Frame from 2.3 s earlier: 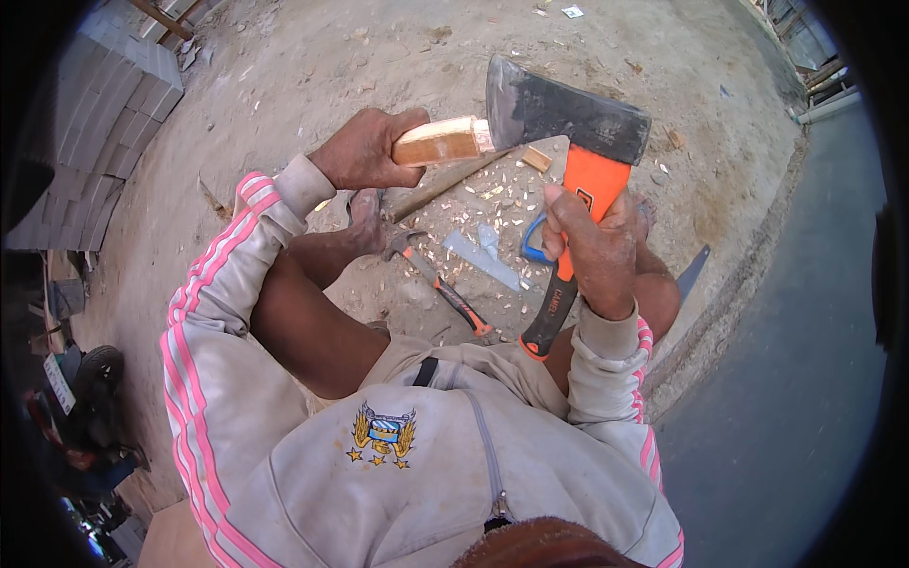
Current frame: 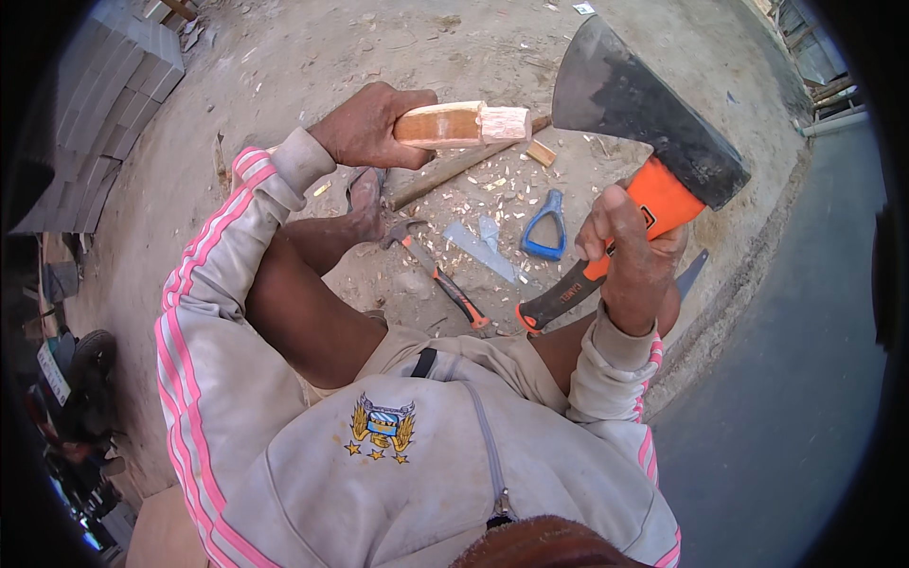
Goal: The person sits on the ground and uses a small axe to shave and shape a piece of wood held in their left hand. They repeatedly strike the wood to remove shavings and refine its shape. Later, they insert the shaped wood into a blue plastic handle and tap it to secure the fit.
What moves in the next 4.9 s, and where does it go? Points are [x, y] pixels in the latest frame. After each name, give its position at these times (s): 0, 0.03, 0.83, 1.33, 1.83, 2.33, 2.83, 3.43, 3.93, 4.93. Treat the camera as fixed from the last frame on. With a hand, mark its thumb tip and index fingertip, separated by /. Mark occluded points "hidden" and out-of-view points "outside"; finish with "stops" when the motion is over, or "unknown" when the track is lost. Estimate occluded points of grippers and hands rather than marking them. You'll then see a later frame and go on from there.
orange and black hatchet: [659, 196] [661, 197] [620, 187] [631, 189] [604, 181] [657, 183] [597, 180] [610, 174] [631, 173] [664, 196]
right hand: [596, 191]/[603, 205] [607, 191]/[614, 205] [571, 192]/[580, 196] [577, 191]/[588, 196] [569, 188]/[577, 190] [600, 182]/[609, 178] [558, 184]/[566, 176] [563, 180]/[573, 181] [576, 177]/[586, 168] [601, 191]/[612, 191]

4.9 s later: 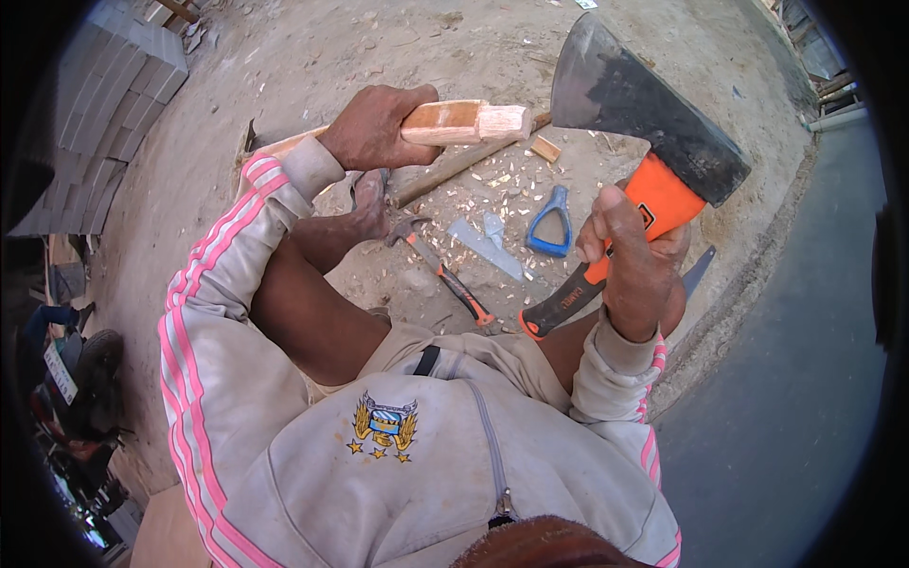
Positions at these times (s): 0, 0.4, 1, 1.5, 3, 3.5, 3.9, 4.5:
orange and black hatchet: [660, 196] [610, 185] [664, 197] [610, 187] [590, 177] [660, 180] [632, 183] [643, 186]
hoe with pale wooden handle: [406, 126] [406, 128] [410, 128] [412, 134] [415, 126] [391, 97] [401, 111] [406, 118]
left hand: [431, 150]/[426, 120] [430, 150]/[425, 120] [431, 150]/[426, 122] [437, 155]/[434, 123] [437, 149]/[427, 115] [421, 109]/[412, 75] [423, 126]/[419, 98] [424, 134]/[423, 107]
right hand: [596, 192]/[608, 191] [560, 191]/[567, 190] [606, 190]/[612, 201] [563, 193]/[570, 188] [544, 187]/[556, 174] [615, 176]/[617, 182] [577, 185]/[585, 183] [592, 181]/[601, 190]

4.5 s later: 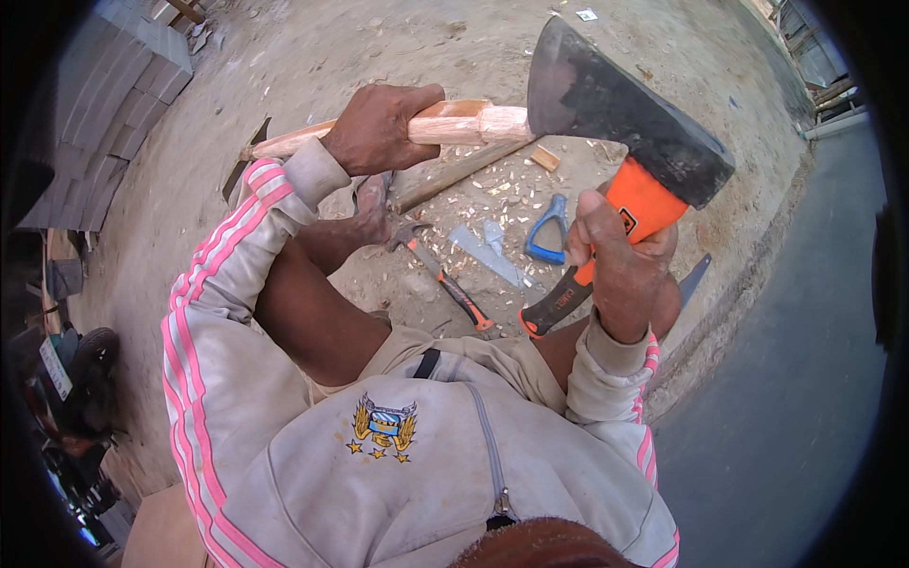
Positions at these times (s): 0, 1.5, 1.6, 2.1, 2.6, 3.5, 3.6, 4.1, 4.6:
orange and black hatchet: [643, 200] [671, 205] [687, 211] [607, 200] [691, 211] [653, 236] [667, 234] [587, 210] [542, 212]
hoe with pale wooden handle: [412, 126] [413, 131] [410, 130] [413, 136] [415, 129] [421, 131] [419, 125] [436, 115] [443, 114]
left hand: [429, 143]/[428, 116] [430, 145]/[431, 116] [429, 145]/[430, 116] [429, 148]/[429, 117] [433, 147]/[431, 116] [442, 150]/[435, 117] [433, 145]/[436, 117] [471, 133]/[473, 110] [478, 131]/[484, 106]
right hand: [594, 195]/[602, 203] [609, 192]/[618, 201] [629, 194]/[635, 203] [554, 205]/[566, 209] [626, 200]/[636, 195] [589, 219]/[603, 216] [606, 220]/[615, 221] [545, 212]/[562, 190] [516, 204]/[536, 182]

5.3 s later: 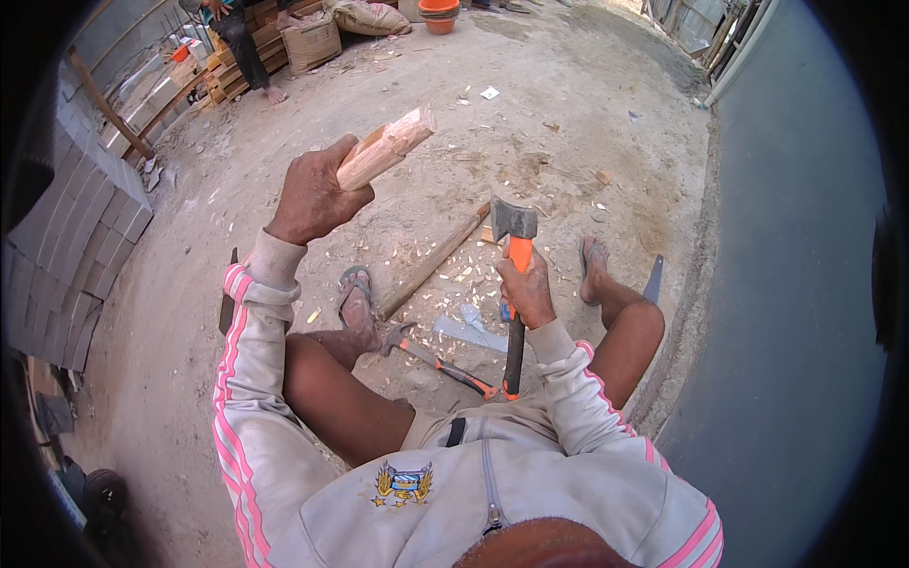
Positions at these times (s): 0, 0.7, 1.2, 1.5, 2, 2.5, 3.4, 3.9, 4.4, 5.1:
orange and black hatchet: [520, 256] [502, 238] [498, 251] [494, 254] [539, 210] [559, 191] [528, 199] [559, 195] [525, 215] [502, 314]
hoe with pale wooden handle: [345, 173] [391, 232] [378, 239] [385, 249] [362, 234] [350, 227] [349, 228] [354, 229] stops
left hand: [363, 187]/[359, 164] [443, 243]/[438, 211] [443, 235]/[441, 226] [387, 207]/[370, 182] [374, 244]/[368, 220] [362, 234]/[354, 211] [364, 235]/[352, 212] [365, 241]/[355, 215] stops
right hand: [496, 259]/[501, 246] [461, 235]/[458, 222] [460, 248]/[456, 234] [460, 252]/[463, 244] [512, 212]/[517, 206] [533, 192]/[528, 191] [508, 204]/[505, 210] [524, 204]/[523, 201] [496, 222]/[497, 213] [475, 315]/[481, 279]

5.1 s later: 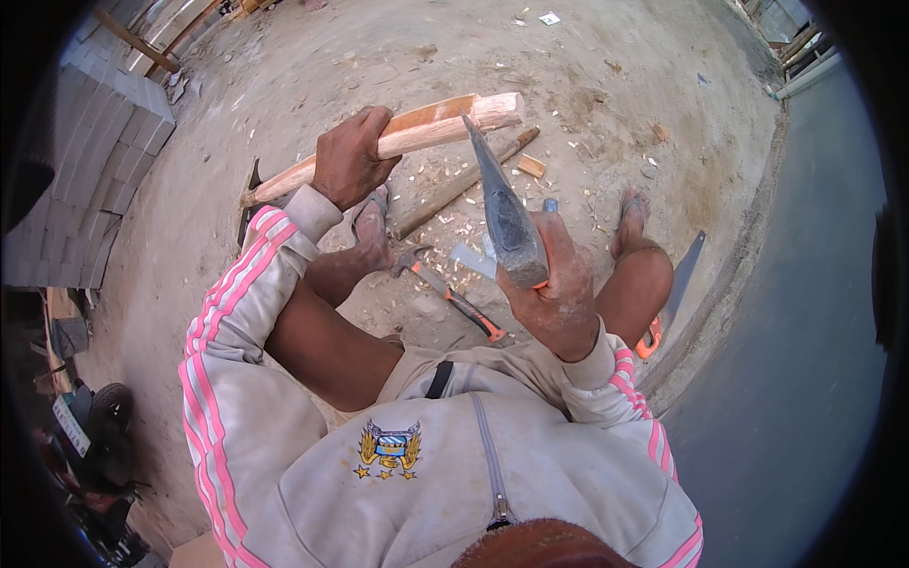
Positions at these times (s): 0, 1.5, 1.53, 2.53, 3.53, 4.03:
orange and black hatchet: [528, 270] [585, 125] [583, 120] [511, 112] [659, 108] [643, 149]
hoe with pale wooden handle: [388, 139] [382, 134] [384, 139] [397, 145] [345, 152] [375, 164]
left hand: [399, 150]/[389, 124] [386, 155]/[382, 115] [387, 159]/[384, 120] [398, 164]/[386, 139] [364, 176]/[383, 141] [399, 183]/[397, 162]
right hand: [498, 263]/[514, 223] [538, 103]/[543, 106] [535, 96]/[541, 100] [483, 101]/[501, 96] [650, 73]/[629, 60] [622, 127]/[613, 129]

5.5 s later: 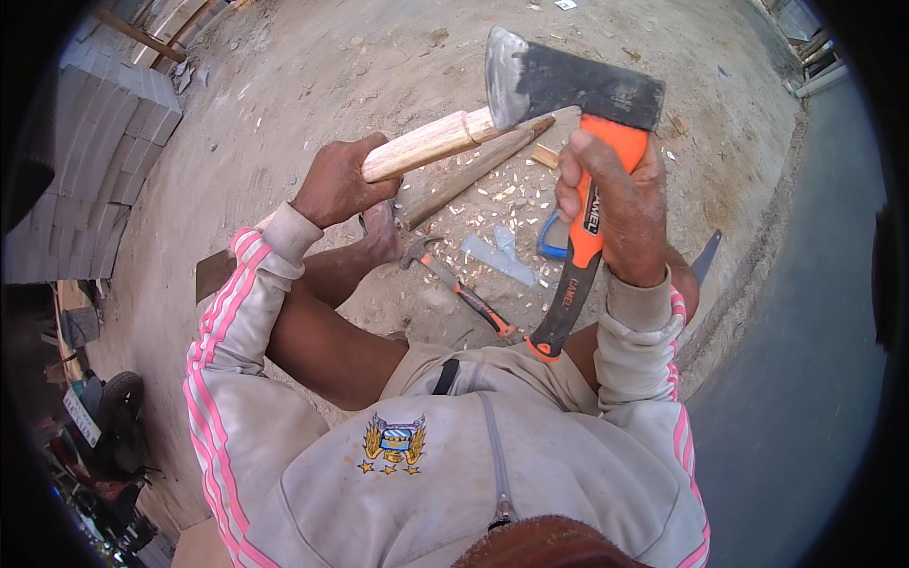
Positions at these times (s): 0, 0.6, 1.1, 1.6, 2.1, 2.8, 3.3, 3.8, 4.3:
orange and black hatchet: [609, 152] [654, 147] [590, 154] [621, 149] [600, 148] [614, 145] [575, 155] [569, 155] [574, 176]
right hand: [592, 135]/[591, 138] [611, 128]/[610, 126] [575, 136]/[577, 136] [579, 138]/[579, 137] [569, 134]/[571, 132] [571, 135]/[574, 134] [545, 142]/[549, 139] [540, 148]/[543, 146] [551, 159]/[546, 158]

